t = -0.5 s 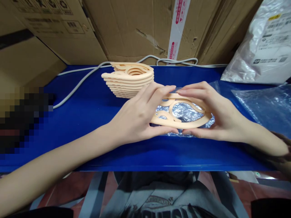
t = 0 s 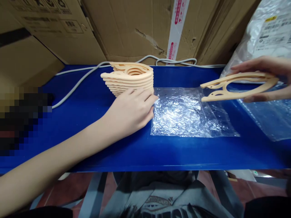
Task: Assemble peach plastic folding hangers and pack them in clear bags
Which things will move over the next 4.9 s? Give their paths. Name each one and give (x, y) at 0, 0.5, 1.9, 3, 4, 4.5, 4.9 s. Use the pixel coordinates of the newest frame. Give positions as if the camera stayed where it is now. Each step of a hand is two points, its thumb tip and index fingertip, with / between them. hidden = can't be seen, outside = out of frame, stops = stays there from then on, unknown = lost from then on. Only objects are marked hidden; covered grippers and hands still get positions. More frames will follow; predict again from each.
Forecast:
peach folding hanger: (129, 71) (129, 71) (129, 71) (128, 71) (174, 117) (180, 109) (181, 108)
left hand: (152, 105)/(155, 99) (153, 110)/(154, 107) (157, 121)/(160, 105) (136, 72)/(129, 53) (179, 139)/(174, 93) (170, 126)/(170, 85) (177, 126)/(169, 91)

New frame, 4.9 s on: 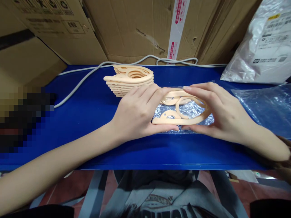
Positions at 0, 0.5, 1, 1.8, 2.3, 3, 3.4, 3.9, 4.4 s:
peach folding hanger: (181, 108) (234, 82) (204, 113) (178, 116) (175, 115) stops
peach folding hanger: (130, 73) (130, 73) (130, 73) (130, 73) (130, 73) (130, 73) (130, 73) (128, 74) (162, 95)
left hand: (177, 125)/(169, 91) (167, 130)/(171, 96) (163, 134)/(168, 100) (167, 124)/(167, 101) (165, 128)/(168, 101) (167, 125)/(171, 97) (142, 72)/(130, 32) (140, 84)/(131, 64) (170, 118)/(160, 75)
right hand: (183, 127)/(177, 88) (235, 98)/(226, 68) (210, 123)/(201, 101) (199, 118)/(198, 103) (198, 113)/(202, 103) (194, 109)/(204, 104) (198, 92)/(202, 94) (200, 98)/(207, 88) (207, 91)/(214, 87)

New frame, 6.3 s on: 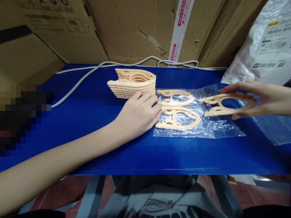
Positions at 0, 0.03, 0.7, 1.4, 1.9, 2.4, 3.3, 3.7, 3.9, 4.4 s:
peach folding hanger: (228, 105) (224, 105) (193, 103) (179, 96) (176, 95) stops
peach folding hanger: (133, 77) (133, 77) (133, 77) (133, 77) (133, 77) (133, 77) (133, 77) (133, 77) (133, 77) (179, 111)
left hand: (161, 109)/(159, 106) (161, 109)/(159, 106) (159, 108)/(156, 106) (154, 106)/(149, 106) (155, 106)/(151, 107) (155, 107)/(153, 107) (155, 101)/(148, 105) (148, 87)/(138, 62) (146, 88)/(135, 67) (189, 137)/(186, 87)
right hand: (228, 95)/(226, 87) (229, 96)/(226, 87) (198, 111)/(197, 78) (195, 104)/(195, 84) (193, 100)/(192, 80) (192, 101)/(190, 86) (196, 103)/(191, 82) (213, 102)/(207, 88) (211, 94)/(207, 84) (199, 114)/(206, 97)

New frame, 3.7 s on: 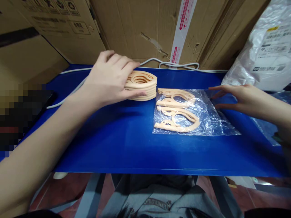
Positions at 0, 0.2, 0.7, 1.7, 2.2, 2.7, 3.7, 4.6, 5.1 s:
peach folding hanger: (135, 78) (135, 78) (179, 112) (188, 106) (188, 106) (191, 111) (195, 118) (180, 118) (180, 118)
left hand: (149, 88)/(140, 64) (147, 89)/(137, 68) (188, 137)/(186, 89) (178, 109)/(170, 92) (179, 121)/(179, 115) (159, 132)/(148, 129) (159, 128)/(150, 130) (159, 130)/(153, 130) (155, 127)/(149, 129)
right hand: (213, 104)/(207, 90) (210, 96)/(207, 86) (199, 116)/(205, 100) (189, 123)/(193, 84) (190, 124)/(192, 83) unknown

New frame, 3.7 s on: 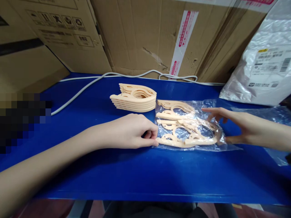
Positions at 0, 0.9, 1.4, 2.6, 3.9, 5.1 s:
peach folding hanger: (195, 131) (180, 133) (180, 133) (176, 132) stops
peach folding hanger: (134, 91) (134, 91) (134, 91) (137, 88) hidden (178, 121)
left hand: (158, 144)/(148, 145) (157, 145)/(151, 145) (153, 142)/(147, 144) (148, 105)/(138, 80) (170, 138)/(172, 114) (169, 138)/(175, 120)
right hand: (215, 138)/(201, 111) (203, 137)/(190, 107) (201, 144)/(187, 108) (211, 115)/(201, 95) unknown

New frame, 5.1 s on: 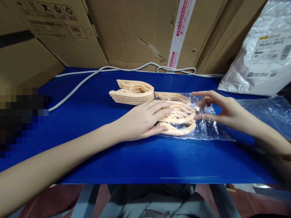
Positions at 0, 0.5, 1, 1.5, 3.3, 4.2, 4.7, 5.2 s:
peach folding hanger: (176, 112) (170, 110) (170, 110) (170, 110) hidden hidden hidden hidden
clear plastic bag: (188, 117) (191, 117) (179, 109) (176, 112) (169, 81) stops
clear plastic bag: (266, 117) (266, 117) (266, 117) (266, 117) (229, 131) (185, 130) (183, 127) (186, 126)
left hand: (167, 128)/(173, 112) (197, 150)/(202, 124) (205, 135)/(227, 131) (193, 142)/(190, 139) (174, 135)/(177, 114) (161, 123)/(165, 109) (165, 148)/(170, 100) (168, 136)/(170, 95)
right hand: (197, 116)/(192, 94) (206, 97)/(204, 85) (205, 103)/(196, 81) (184, 124)/(172, 107) (230, 148)/(221, 115) (194, 120)/(201, 120) (186, 145)/(170, 110) (205, 140)/(187, 111)

